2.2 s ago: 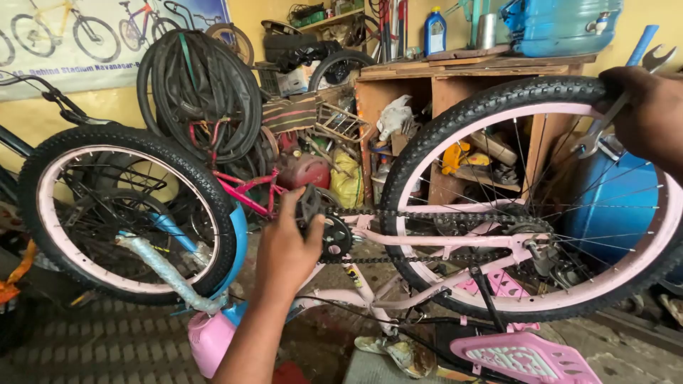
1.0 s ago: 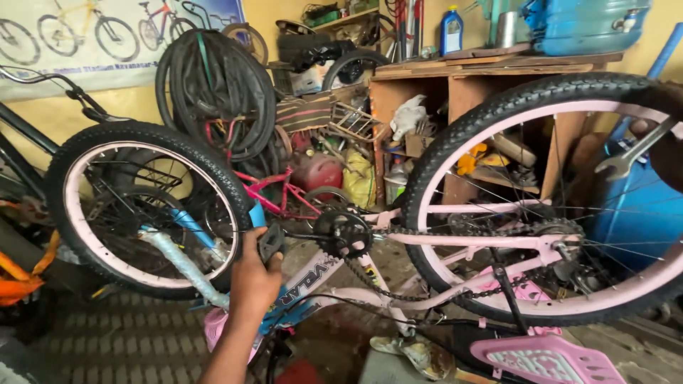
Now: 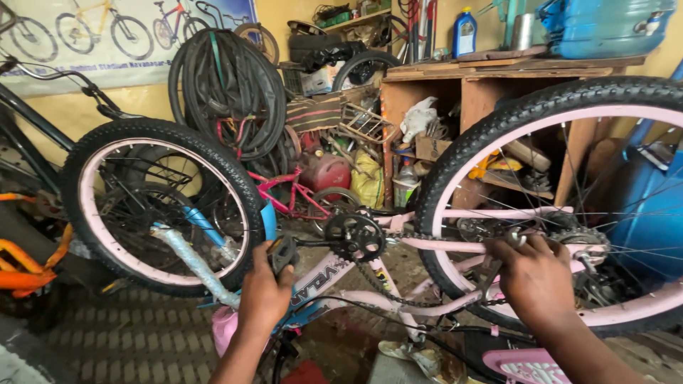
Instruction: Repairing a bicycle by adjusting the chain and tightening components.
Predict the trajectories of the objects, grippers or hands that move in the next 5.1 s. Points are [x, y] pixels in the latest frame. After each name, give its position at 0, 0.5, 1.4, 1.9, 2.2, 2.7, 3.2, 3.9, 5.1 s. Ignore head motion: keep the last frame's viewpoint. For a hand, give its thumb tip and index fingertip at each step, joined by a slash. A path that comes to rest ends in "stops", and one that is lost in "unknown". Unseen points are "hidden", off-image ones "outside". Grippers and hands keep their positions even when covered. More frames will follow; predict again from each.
pink and blue bicycle: [357, 251] [354, 257] [351, 254] [348, 263] [355, 257] [351, 258] [368, 258] [359, 254] [367, 255]
steel open-ended wrench: [499, 261] [504, 268] [501, 265] [419, 259] [389, 232] [384, 235] [402, 245] [372, 228] [642, 220]
left hand: [288, 267]/[268, 242] [282, 266]/[262, 241] [283, 271]/[264, 247] [314, 262]/[308, 232] [311, 260]/[313, 267] [307, 260]/[310, 266] [372, 249]/[361, 213] [329, 223]/[334, 210] [406, 288]/[407, 292]
right hand: [506, 262]/[488, 247] [503, 268]/[492, 250] [501, 265]/[485, 249] [430, 260]/[410, 235] [391, 228]/[383, 219] [381, 228]/[380, 222] [406, 245]/[394, 235] [370, 219]/[364, 209] [637, 202]/[642, 193]

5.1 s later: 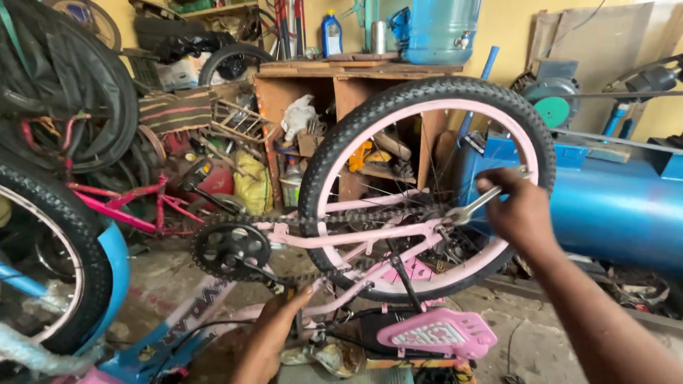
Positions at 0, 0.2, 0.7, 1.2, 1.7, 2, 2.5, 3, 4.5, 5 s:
pink and blue bicycle: [261, 261] [257, 262] [271, 248] [283, 248] [281, 247] [266, 252] stops
steel open-ended wrench: [486, 198] [502, 206] [471, 235] [463, 241] [469, 240] [483, 287] [486, 256] [482, 198] [441, 191] [487, 197]
left hand: [307, 289]/[308, 291] [315, 282]/[314, 292] [355, 267]/[318, 233] [364, 238]/[311, 202] [362, 242]/[314, 217] [356, 239]/[317, 219] [359, 243]/[319, 221] [354, 241]/[322, 222] [354, 243]/[318, 226] [355, 241]/[317, 225]
right hand: [482, 184]/[484, 176] [491, 194]/[497, 191] [451, 228]/[466, 211] [446, 231]/[469, 215] [456, 228]/[472, 211] [487, 282]/[484, 257] [494, 274]/[485, 261] [478, 210]/[463, 204] [440, 186]/[437, 165] [502, 190]/[515, 179]

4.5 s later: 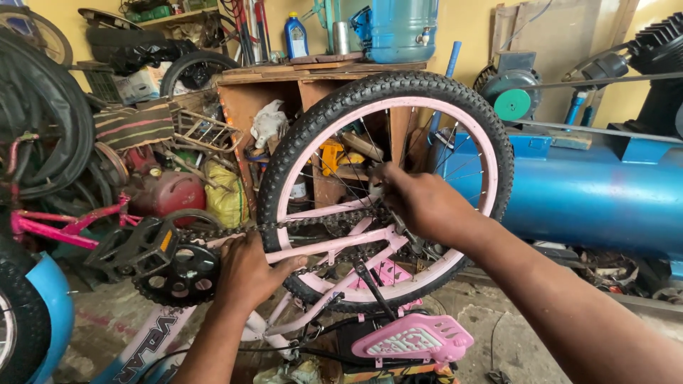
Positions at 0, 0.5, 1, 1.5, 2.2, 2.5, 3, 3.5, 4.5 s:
pink and blue bicycle: [208, 277] [208, 278] [206, 272] [200, 247] [203, 205] [218, 210] [243, 262] [262, 250] [269, 274]
steel open-ended wrench: [388, 205] [443, 204] [460, 94] [386, 94] [414, 75] [413, 79] [396, 58] [394, 165] [366, 209]
left hand: [304, 263]/[266, 246] [306, 261]/[265, 244] [303, 263]/[262, 243] [307, 269]/[253, 231] [233, 221]/[247, 197] [248, 269]/[285, 226] [282, 239]/[290, 235] [296, 236]/[301, 238] [294, 270]/[310, 266]
right hand: [387, 199]/[382, 177] [458, 196]/[470, 183] [449, 107]/[461, 74] [372, 120]/[343, 86] [399, 95]/[362, 83] [402, 95]/[377, 87] [380, 67]/[379, 83] [400, 158]/[390, 170] [345, 212]/[339, 218]

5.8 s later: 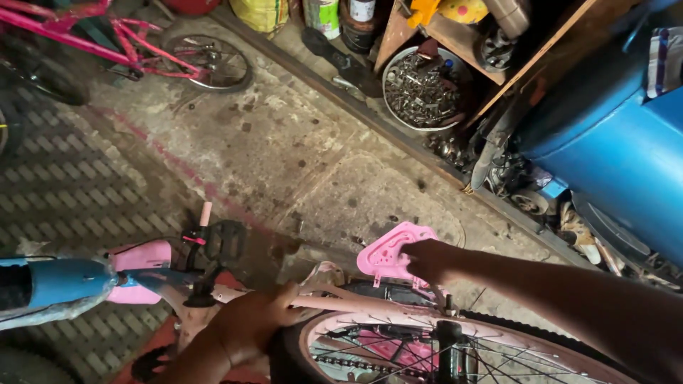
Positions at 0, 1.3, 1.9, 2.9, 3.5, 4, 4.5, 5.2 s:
pink and blue bicycle: [256, 325] [260, 317] [258, 319] [259, 314] [255, 312] [158, 379] outside outside
steel open-ended wrench: [435, 290] [486, 284] [467, 281] [497, 292] [424, 290] outside outside outside
left hand: [306, 340]/[310, 312] [303, 335]/[310, 313] [302, 332]/[311, 309] [303, 333]/[308, 312] [304, 313]/[292, 297] [246, 362]/[288, 305] outside outside/[173, 358]
right hand: [402, 268]/[403, 263] [495, 288]/[471, 274] [466, 257]/[465, 267] [528, 294]/[510, 282] [368, 262]/[365, 262] outside outside outside

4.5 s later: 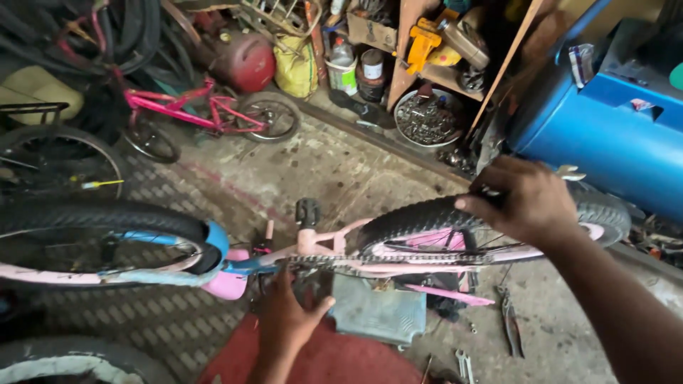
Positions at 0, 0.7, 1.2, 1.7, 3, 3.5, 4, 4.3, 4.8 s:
pink and blue bicycle: [309, 251] [303, 256] [302, 252] [302, 254] [300, 256] [303, 256] [318, 258] [324, 258] [313, 261]
steel open-ended wrench: [528, 181] [523, 172] [531, 173] [529, 167] [527, 169] [541, 171] [560, 173] [558, 179] [523, 154]
left hand: [330, 301]/[290, 258] [319, 317]/[301, 295] [256, 298]/[247, 293] [363, 316]/[339, 300] [247, 322]/[239, 316] [250, 320]/[241, 321] [372, 272]/[338, 232] [392, 237]/[378, 206] [350, 226]/[346, 211]
right hand: [458, 207]/[482, 194] [454, 199]/[476, 180] [461, 196]/[487, 181] [453, 196]/[476, 169] [452, 198]/[475, 170] [462, 197]/[485, 172] [483, 194]/[509, 176] [483, 198]/[506, 182] [502, 160]/[493, 155]

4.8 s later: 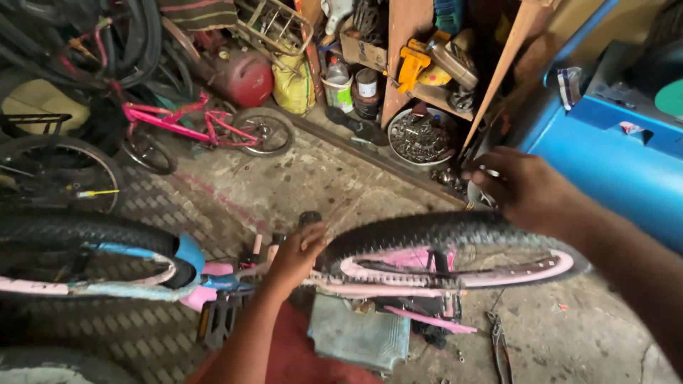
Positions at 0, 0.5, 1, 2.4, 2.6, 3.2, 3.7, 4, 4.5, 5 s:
pink and blue bicycle: [288, 275] [289, 269] [303, 262] [305, 268] [308, 268] [294, 248] [282, 269] [293, 271] [277, 261] [289, 270]
steel open-ended wrench: [493, 174] [463, 185] [466, 214] [473, 237] [468, 234] [484, 174] [416, 185] [392, 175] [383, 164] [381, 178]
left hand: [327, 240]/[325, 224] [353, 248]/[352, 250] [350, 255]/[338, 249] [359, 258]/[347, 250] [361, 256]/[349, 249] [328, 213]/[314, 204] [242, 332]/[205, 305] [301, 345]/[283, 327] [311, 304]/[290, 290] [295, 293]/[294, 299]
right hand: [471, 179]/[465, 173] [471, 181]/[467, 179] [480, 210]/[470, 210] [488, 234]/[480, 233] [478, 227]/[474, 229] [460, 194]/[457, 193] [428, 185]/[425, 175] [416, 176]/[413, 170] [402, 167]/[404, 163] [394, 181]/[397, 177]

